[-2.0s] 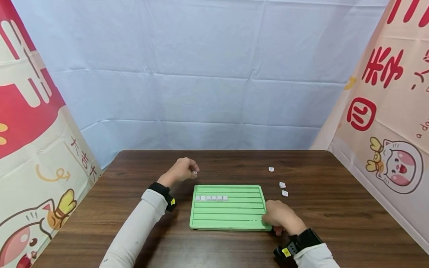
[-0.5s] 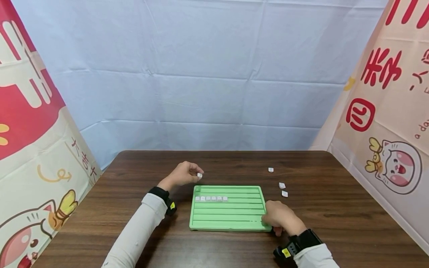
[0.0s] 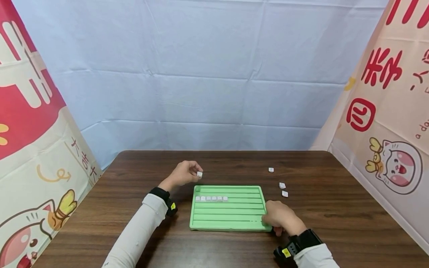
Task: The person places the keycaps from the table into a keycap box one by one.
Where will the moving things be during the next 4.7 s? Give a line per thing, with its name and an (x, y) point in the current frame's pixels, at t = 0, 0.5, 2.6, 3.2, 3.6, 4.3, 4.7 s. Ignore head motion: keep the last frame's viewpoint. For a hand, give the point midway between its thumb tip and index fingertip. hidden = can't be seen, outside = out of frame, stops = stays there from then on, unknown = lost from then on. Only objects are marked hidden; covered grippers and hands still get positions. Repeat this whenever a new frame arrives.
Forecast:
small white keycap: (200, 174) (199, 176) (209, 181) (219, 187) (224, 190) (230, 195) (233, 196)
left hand: (205, 176) (206, 177) (215, 183) (225, 190) (229, 192) (235, 196) (237, 199)

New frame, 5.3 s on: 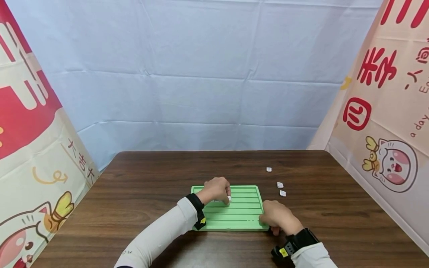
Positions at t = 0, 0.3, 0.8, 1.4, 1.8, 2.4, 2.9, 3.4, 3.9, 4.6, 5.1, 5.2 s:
left hand: (234, 201) (233, 201) (232, 200) (234, 198) (234, 193) (231, 192) (223, 191) (213, 191) (205, 191) (198, 198) (197, 205) (196, 207)

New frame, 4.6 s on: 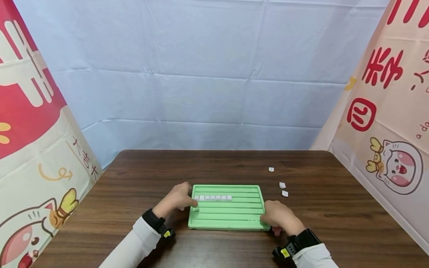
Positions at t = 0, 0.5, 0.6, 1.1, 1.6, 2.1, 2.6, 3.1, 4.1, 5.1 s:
left hand: (200, 197) (199, 204) (198, 206) (193, 210) (193, 212) (194, 214) (195, 214) stops
right hand: (272, 220) (271, 220) (271, 220) (270, 220) (270, 219) (270, 219) (272, 219) (274, 217) (269, 211) (283, 197)

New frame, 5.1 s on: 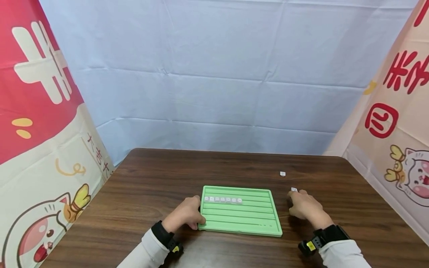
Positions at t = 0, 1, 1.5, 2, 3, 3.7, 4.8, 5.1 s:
right hand: (295, 202) (298, 202) (299, 205) (299, 204) (299, 197) (295, 196) (283, 192) (281, 194)

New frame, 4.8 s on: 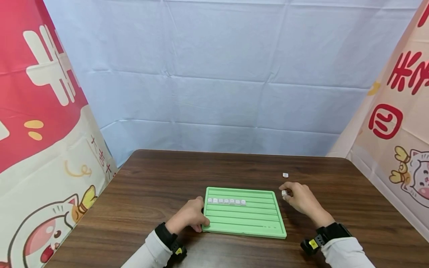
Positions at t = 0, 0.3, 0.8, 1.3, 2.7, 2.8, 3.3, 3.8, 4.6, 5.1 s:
small white keycap: (284, 193) (283, 194) (280, 194) (276, 194) (259, 200) (257, 200) (251, 202) stops
right hand: (286, 193) (284, 195) (284, 195) (281, 196) (263, 202) (262, 202) (256, 203) stops

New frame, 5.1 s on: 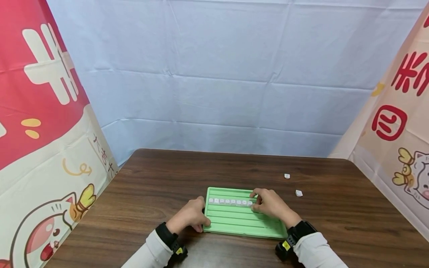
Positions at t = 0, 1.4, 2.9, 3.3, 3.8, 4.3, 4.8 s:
right hand: (255, 202) (268, 198) (295, 194) (297, 194) (297, 195) (301, 198) (302, 199)

